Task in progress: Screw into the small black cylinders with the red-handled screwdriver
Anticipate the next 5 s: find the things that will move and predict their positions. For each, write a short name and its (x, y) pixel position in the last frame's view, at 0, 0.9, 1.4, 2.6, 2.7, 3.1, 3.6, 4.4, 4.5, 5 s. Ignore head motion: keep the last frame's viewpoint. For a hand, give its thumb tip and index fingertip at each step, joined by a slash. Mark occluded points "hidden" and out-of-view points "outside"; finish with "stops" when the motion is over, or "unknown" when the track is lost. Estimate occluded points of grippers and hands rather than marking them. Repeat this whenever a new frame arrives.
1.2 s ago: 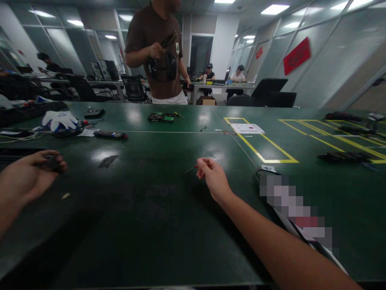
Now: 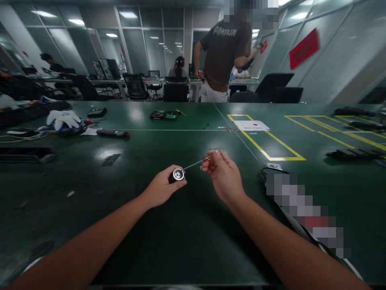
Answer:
red-handled screwdriver: (205, 160) (195, 166) (194, 171) (196, 165) (196, 165) (195, 168) (202, 165) (196, 165) (196, 165) (193, 170)
left hand: (186, 181)/(184, 175) (182, 177)/(180, 170) stops
right hand: (214, 150)/(209, 154) (200, 164)/(196, 162) (200, 164)/(194, 173) (203, 157)/(198, 161) (202, 158)/(198, 161) (200, 160)/(196, 163) (207, 156)/(206, 162) (202, 157)/(198, 161) (202, 157)/(198, 161) (201, 159)/(193, 168)

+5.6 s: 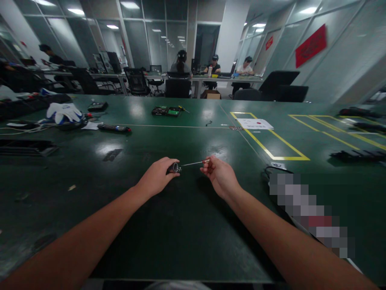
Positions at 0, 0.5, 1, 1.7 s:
red-handled screwdriver: (204, 162) (212, 156) (228, 150) (209, 158)
small black cylinder: (174, 168) (179, 171) (147, 162) (97, 150)
left hand: (177, 172)/(180, 163) (178, 174)/(187, 169) (218, 157)/(212, 157) (102, 140)/(107, 140)
right hand: (210, 153)/(207, 159) (220, 149)/(217, 154) (239, 145)/(233, 149) (216, 150)/(213, 155)

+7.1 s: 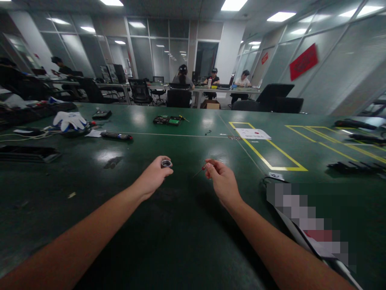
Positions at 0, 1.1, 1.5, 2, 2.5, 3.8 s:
red-handled screwdriver: (204, 167) (204, 169) (199, 176) (206, 169) (202, 170) (201, 170)
small black cylinder: (166, 164) (181, 177) stops
left hand: (172, 171)/(171, 162) (186, 185)/(188, 170) (183, 183)/(186, 170) stops
right hand: (206, 163)/(205, 162) (210, 162)/(207, 164) (209, 166)/(201, 173) (213, 160)/(209, 166) (209, 162)/(205, 165) (208, 162)/(204, 166)

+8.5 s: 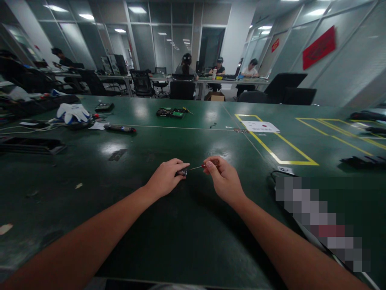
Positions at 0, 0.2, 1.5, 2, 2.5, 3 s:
left hand: (183, 176)/(190, 165) (182, 176)/(189, 164) (183, 176)/(190, 165) (182, 176)/(189, 166) (181, 175)/(190, 167) (184, 172)/(185, 172)

